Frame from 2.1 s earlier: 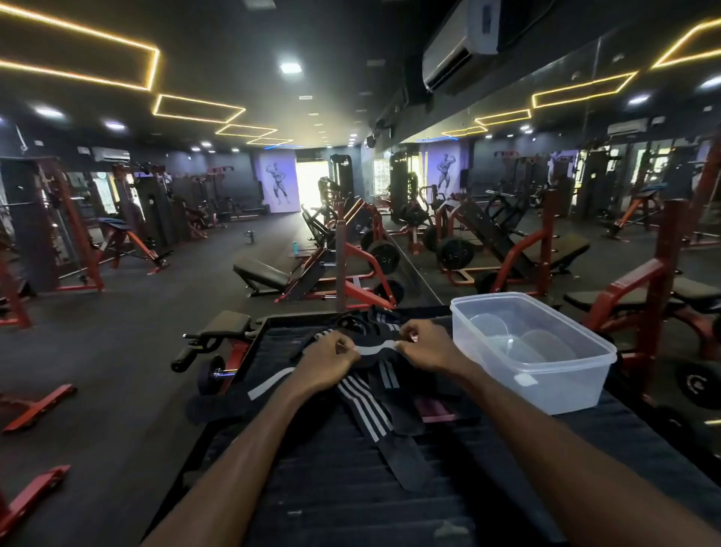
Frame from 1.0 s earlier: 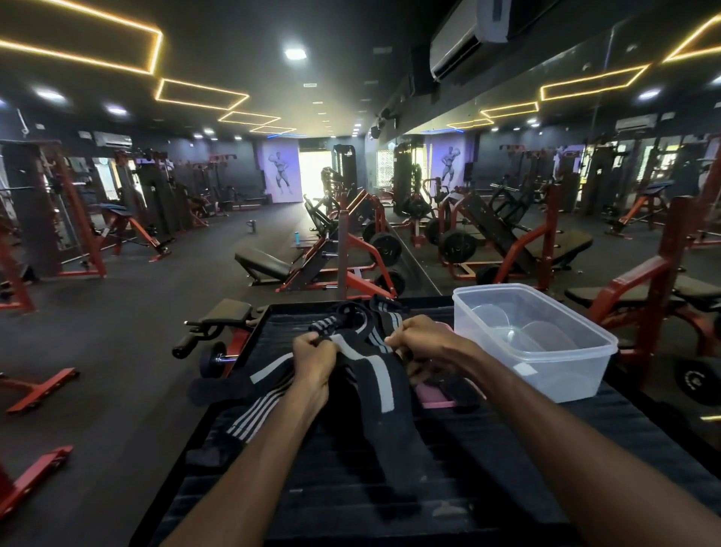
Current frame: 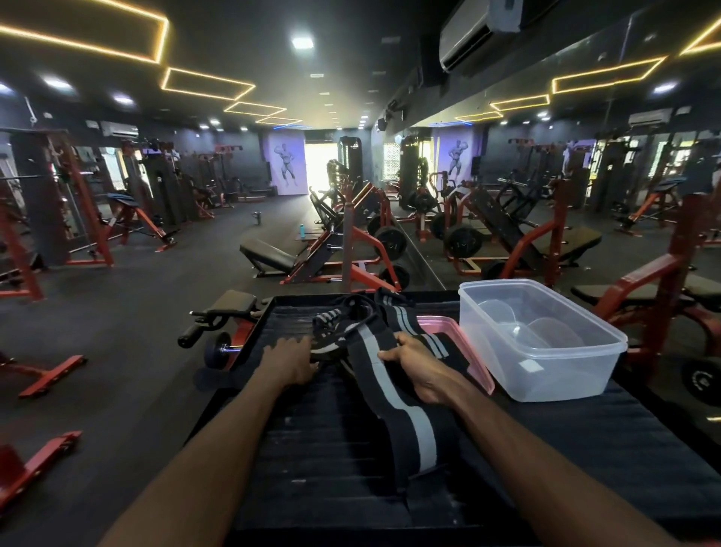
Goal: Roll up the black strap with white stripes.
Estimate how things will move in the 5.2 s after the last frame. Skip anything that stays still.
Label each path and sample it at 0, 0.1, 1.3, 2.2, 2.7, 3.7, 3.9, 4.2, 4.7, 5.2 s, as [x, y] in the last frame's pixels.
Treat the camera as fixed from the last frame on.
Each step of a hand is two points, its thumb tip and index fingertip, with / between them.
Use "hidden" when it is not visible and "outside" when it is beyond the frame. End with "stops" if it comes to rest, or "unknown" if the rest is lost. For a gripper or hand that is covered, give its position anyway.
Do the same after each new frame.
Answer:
black strap with one wide white stripe: [394, 397] [384, 403] [369, 413] [399, 407] [382, 395] [385, 397] [384, 397] [386, 399] [391, 401] [392, 400]
black strap with one wide white stripe: [326, 350] [322, 350] [290, 467] [316, 444] stops
left hand: [315, 364]/[306, 349] [310, 360]/[305, 352] [342, 426]/[328, 415] [352, 330]/[357, 355] [378, 324]/[384, 331] [384, 331]/[384, 333] [379, 332]/[382, 327] [381, 332]/[382, 332] [387, 334]/[388, 331] [386, 329]/[386, 332]
right hand: [380, 363]/[377, 350] [374, 372]/[374, 355] [379, 364]/[375, 356] [398, 344]/[394, 346] [399, 322]/[409, 314] [400, 337]/[398, 331] [396, 336]/[392, 333] [398, 341]/[394, 331] stops

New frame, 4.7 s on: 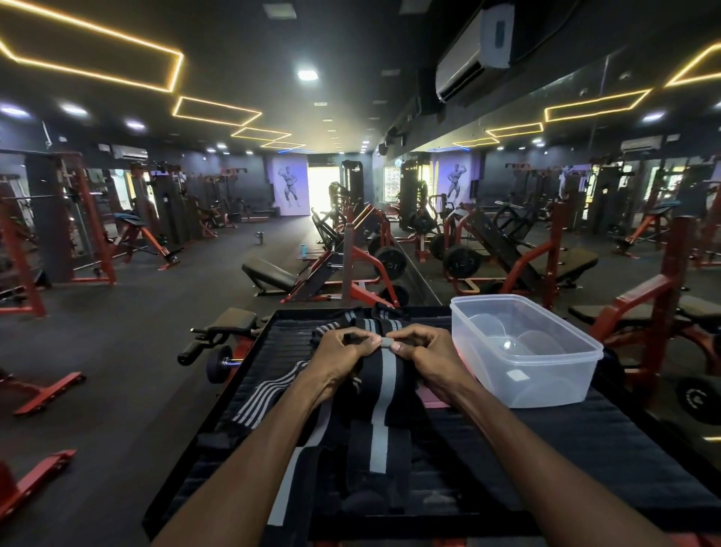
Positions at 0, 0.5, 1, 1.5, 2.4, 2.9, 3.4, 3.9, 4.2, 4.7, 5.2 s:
left hand: [380, 341]/[381, 339] [379, 336]/[379, 339] [384, 337]/[384, 335] [383, 341]/[385, 337] [371, 335]/[373, 328] [367, 332]/[369, 330] [371, 332]/[371, 332] [368, 334]/[371, 333] [369, 343]/[374, 332] [376, 340]/[378, 343] [380, 336]/[385, 340]
right hand: [390, 346]/[387, 337] [390, 351]/[384, 336] [394, 346]/[388, 336] [392, 346]/[388, 336] [384, 336]/[381, 331] [379, 338]/[378, 333] [383, 340]/[380, 329] [384, 346]/[376, 327] [384, 337]/[377, 333] [389, 355]/[382, 336] [393, 346]/[388, 331]

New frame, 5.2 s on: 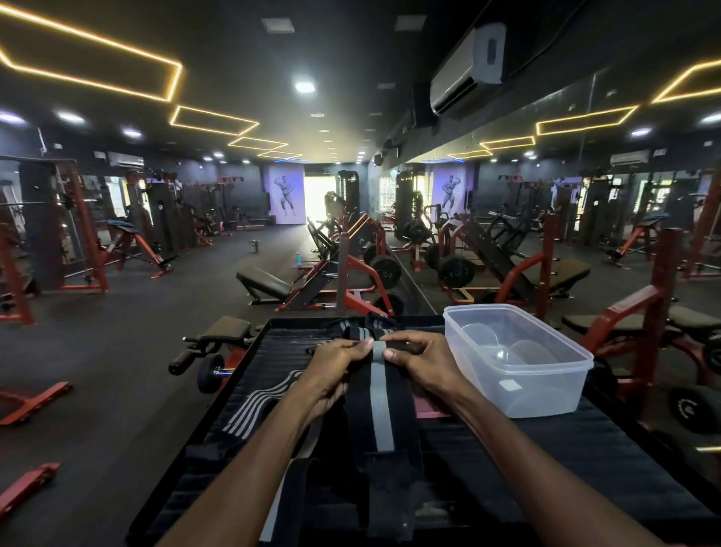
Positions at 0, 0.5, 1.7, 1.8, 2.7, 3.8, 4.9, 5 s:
black strap with one wide white stripe: [380, 406] [379, 401] [401, 370] [401, 370] [399, 351] [410, 338] [475, 389] [487, 398]
left hand: [373, 346]/[377, 349] [377, 352]/[377, 351] [391, 354]/[385, 342] [394, 348]/[391, 347] [380, 361]/[392, 340] [407, 339]/[405, 337] [470, 412]/[474, 386] [479, 419]/[481, 394]
right hand: [385, 355]/[380, 341] [384, 350]/[383, 347] [401, 351]/[399, 338] [402, 356]/[401, 337] [408, 356]/[400, 342] [410, 357]/[410, 331] [474, 420]/[478, 407] [483, 427]/[489, 412]

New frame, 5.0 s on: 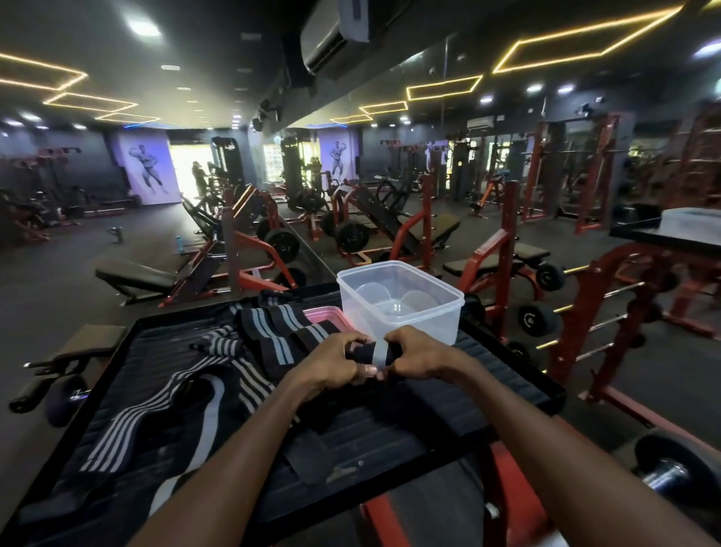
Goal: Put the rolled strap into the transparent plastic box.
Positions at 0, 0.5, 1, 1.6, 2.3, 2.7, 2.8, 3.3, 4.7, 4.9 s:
black strap with one wide white stripe: [377, 353] [405, 367] [394, 393] stops
black strap with one wide white stripe: [207, 434] [207, 434] [207, 434] [148, 489] [155, 498] [219, 481] [231, 475] [248, 457] [243, 431] [233, 429]
left hand: [375, 373]/[375, 350] [378, 362]/[371, 351] [324, 346]/[326, 349] [216, 390]/[208, 399] [178, 401]/[162, 415] [198, 357]/[203, 353] [207, 351]/[217, 350] [263, 329]/[259, 331] [276, 311]/[279, 311] [267, 310]/[271, 304]
right hand: [379, 379]/[383, 365] [408, 385]/[414, 368] [364, 354]/[371, 333] [248, 385]/[253, 393] [220, 391]/[221, 384] [241, 373]/[234, 371] [241, 362]/[243, 365] [274, 337]/[281, 341] [290, 307]/[291, 308] [283, 307]/[284, 304]

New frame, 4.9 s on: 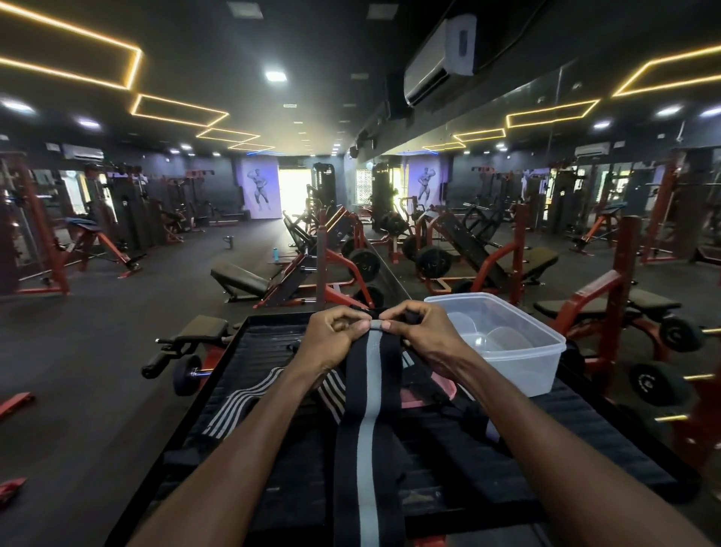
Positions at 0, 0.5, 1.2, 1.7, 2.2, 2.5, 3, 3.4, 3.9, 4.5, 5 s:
left hand: [366, 325]/[370, 320] [363, 327]/[369, 321] [359, 328]/[366, 325] [358, 334]/[365, 332] [359, 340]/[366, 336] [358, 340]/[365, 333] [356, 338]/[361, 331] [351, 342]/[358, 330] [354, 346]/[360, 334] [357, 340]/[363, 331] [366, 334]/[368, 349]
right hand: [380, 324]/[381, 322] [378, 330]/[376, 322] [374, 326]/[373, 338] [372, 340]/[367, 323] [374, 345]/[372, 333] [379, 336]/[372, 331] [375, 338]/[371, 331] [370, 336]/[366, 332] [367, 342]/[365, 334] [369, 330]/[365, 339] [375, 334]/[372, 339]

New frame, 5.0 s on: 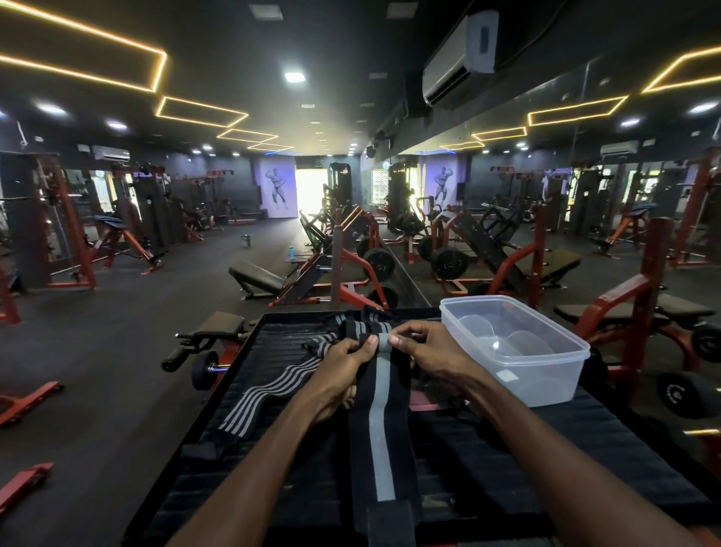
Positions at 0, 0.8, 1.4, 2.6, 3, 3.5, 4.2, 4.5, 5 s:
black strap with one wide white stripe: [380, 414] [405, 400] [421, 381] [414, 370] [415, 351] [401, 353] [412, 331] stops
left hand: [381, 335]/[382, 350] [382, 317]/[391, 353] [402, 329]/[404, 324] [405, 327]/[410, 337] [407, 334]/[410, 330] [395, 327]/[399, 327] [406, 337]/[410, 319] [409, 321]/[414, 324] [412, 321]/[412, 325]
right hand: [390, 335]/[387, 340] [409, 327]/[404, 325] [419, 335]/[413, 323] [414, 353]/[411, 328] [415, 341]/[409, 327] [406, 335]/[403, 328] [420, 329]/[415, 327] [424, 342]/[418, 319] [426, 342]/[420, 319]

